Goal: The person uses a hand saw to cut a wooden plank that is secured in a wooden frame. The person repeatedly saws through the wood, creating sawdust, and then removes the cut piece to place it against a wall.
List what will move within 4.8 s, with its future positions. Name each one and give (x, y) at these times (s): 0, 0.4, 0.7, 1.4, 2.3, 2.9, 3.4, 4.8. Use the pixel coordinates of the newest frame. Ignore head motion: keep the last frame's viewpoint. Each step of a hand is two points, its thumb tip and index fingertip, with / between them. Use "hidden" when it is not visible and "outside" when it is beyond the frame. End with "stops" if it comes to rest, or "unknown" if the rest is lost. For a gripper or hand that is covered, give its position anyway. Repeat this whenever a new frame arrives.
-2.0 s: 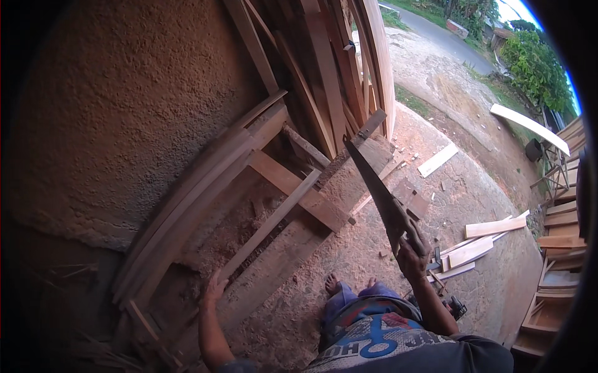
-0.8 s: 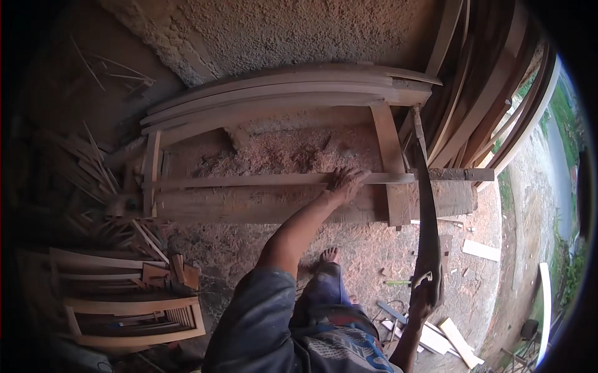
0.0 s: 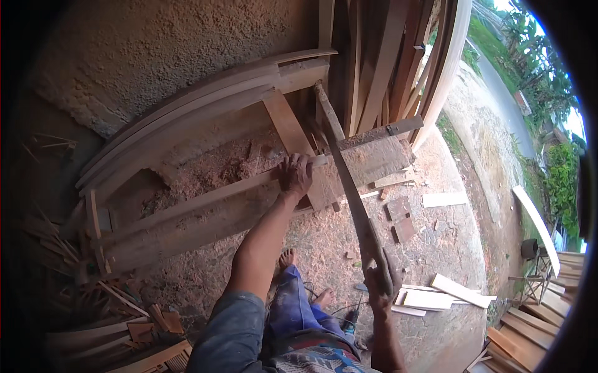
hand saw: (359, 210) (351, 217) (353, 216) (352, 225) (351, 228) (354, 236) (350, 230) (342, 179)
long narrow wooden strip: (213, 197) (192, 202) (206, 202) (211, 199) (213, 197) (214, 198) (213, 198) (222, 193)
right hand: (371, 269)/(384, 249) (368, 274)/(382, 251) (367, 270)/(378, 252) (362, 277)/(375, 257) (358, 278)/(371, 258) (365, 292)/(374, 273) (359, 284)/(367, 265) (343, 214)/(354, 192)

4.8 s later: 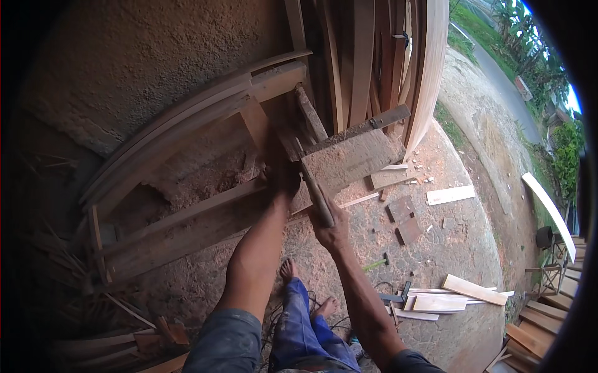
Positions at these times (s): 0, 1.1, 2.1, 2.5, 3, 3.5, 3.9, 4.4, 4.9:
hand saw: (306, 177) (303, 197) (299, 187) (306, 195) (315, 203) (328, 215) (348, 215) (377, 161) (432, 118)
long narrow wooden strip: (198, 208) (188, 213) (191, 211) (192, 210) (194, 211) (187, 213) (194, 219) (186, 165) (214, 29)
left hand: (287, 168)/(287, 165) (279, 171)/(276, 165) (279, 172)/(277, 167) (277, 169)/(276, 164) (279, 170)/(277, 168) (278, 166)/(273, 163) (159, 222)/(156, 232) (120, 189)/(125, 191) (240, 21)/(235, 28)
right hand: (313, 215)/(322, 190) (315, 240)/(324, 215) (313, 226)/(319, 202) (315, 236)/(323, 210) (321, 250)/(330, 223) (336, 272)/(349, 249) (362, 283)/(374, 259) (388, 239)/(400, 214) (431, 192)/(439, 178)

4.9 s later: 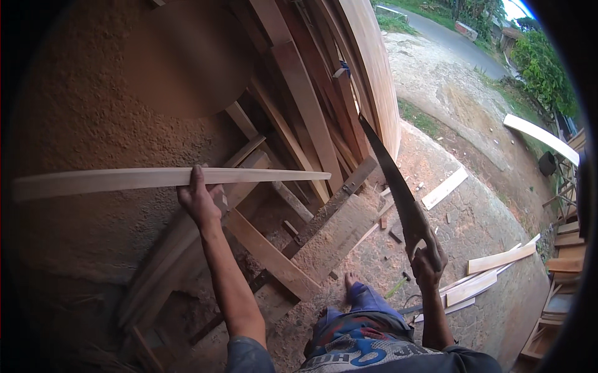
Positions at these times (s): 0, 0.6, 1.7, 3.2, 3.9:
hand saw: (404, 198) (369, 190) (253, 220) (181, 225) (181, 225)
long narrow wooden strip: (178, 176) (281, 131) hidden hidden hidden
wide pale wooden plank: (178, 250) (178, 250) (175, 282) (182, 285) (190, 296)
left hand: (196, 167)/(195, 169) (285, 166)/(270, 162) (164, 299)/(179, 299) (165, 298)/(169, 300) (174, 315)/(179, 315)
right hand: (420, 252)/(426, 232) (408, 246)/(410, 225) (326, 250)/(308, 241) (211, 209)/(208, 200) (202, 236)/(185, 216)

